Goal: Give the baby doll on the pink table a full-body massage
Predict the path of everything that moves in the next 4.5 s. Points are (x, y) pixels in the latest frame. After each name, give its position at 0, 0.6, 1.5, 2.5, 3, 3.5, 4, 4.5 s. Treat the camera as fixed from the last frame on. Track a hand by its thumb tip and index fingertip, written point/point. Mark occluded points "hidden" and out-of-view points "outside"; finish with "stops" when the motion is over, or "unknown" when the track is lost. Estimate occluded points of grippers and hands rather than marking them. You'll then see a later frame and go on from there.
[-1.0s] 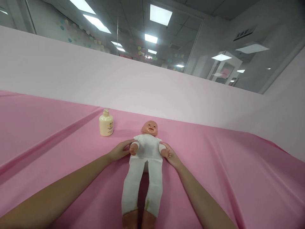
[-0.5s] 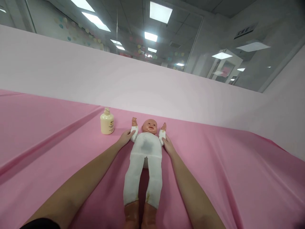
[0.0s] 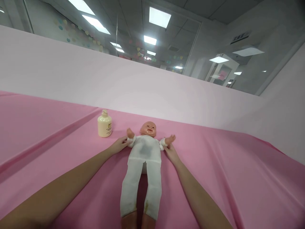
left hand: (132, 141)/(133, 140) (131, 149)/(135, 143) (132, 145)/(134, 145) (138, 148)/(137, 134) (138, 131)/(138, 128) (137, 137)/(139, 136) (130, 152)/(134, 151) (132, 140)/(135, 133)
right hand: (163, 143)/(163, 139) (163, 149)/(160, 144) (163, 148)/(162, 146) (158, 150)/(165, 138) (159, 133)/(162, 127) (163, 141)/(167, 138) (161, 158)/(160, 153) (166, 139)/(166, 135)

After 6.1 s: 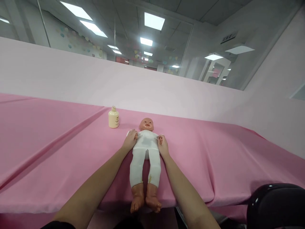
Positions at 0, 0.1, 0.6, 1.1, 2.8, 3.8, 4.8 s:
left hand: (135, 137)/(137, 136) (136, 136)/(138, 136) (137, 124)/(136, 125) (138, 125)/(137, 125) (138, 126)/(138, 125) (140, 142)/(143, 143) (139, 124)/(139, 124)
right hand: (159, 139)/(158, 138) (158, 138)/(157, 137) (157, 124)/(156, 127) (157, 122)/(157, 125) unknown

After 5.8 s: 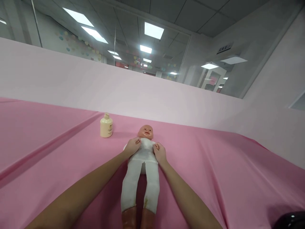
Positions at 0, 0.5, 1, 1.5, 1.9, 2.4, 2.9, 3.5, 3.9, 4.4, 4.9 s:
left hand: (139, 144)/(141, 145) (134, 131)/(135, 132) (134, 133)/(134, 134) (136, 138)/(138, 139) (135, 155)/(137, 156) (136, 129)/(137, 130) (136, 132)/(136, 132) (133, 147)/(134, 148) (135, 141)/(136, 142) (131, 132)/(132, 133) (127, 128)/(129, 127)
right hand: (154, 145)/(156, 150) (160, 131)/(160, 136) (158, 131)/(158, 134) (161, 138)/(161, 142) (155, 151)/(158, 155) (158, 132)/(158, 134) unknown

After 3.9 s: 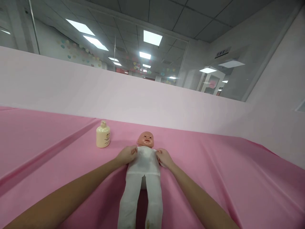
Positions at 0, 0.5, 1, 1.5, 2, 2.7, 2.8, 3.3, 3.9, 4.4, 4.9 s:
left hand: (134, 151)/(136, 152) (131, 140)/(131, 140) (125, 136)/(127, 134) (129, 159)/(131, 159) (136, 138)/(137, 139) (133, 138)/(135, 138) (134, 145)/(137, 145) (137, 167)/(140, 168) (136, 139)/(137, 140) (141, 149)/(144, 149) (141, 160)/(144, 160)
right hand: (158, 152)/(160, 155) (159, 143)/(160, 146) (163, 141)/(163, 145) (155, 159)/(158, 164) (160, 140)/(160, 142) (161, 140)/(161, 145) (162, 144)/(162, 149) (152, 166)/(153, 169) (156, 141)/(157, 144) (155, 151)/(155, 153) (153, 160)/(152, 161)

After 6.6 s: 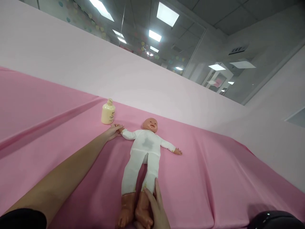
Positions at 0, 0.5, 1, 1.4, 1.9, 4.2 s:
baby doll in white suit: (146, 153) (146, 149) (144, 148) stops
left hand: (125, 126)/(121, 126) (120, 119)/(120, 120) (127, 120)/(125, 118) (143, 137)/(147, 133) (119, 120)/(120, 119) (132, 128)/(131, 122)

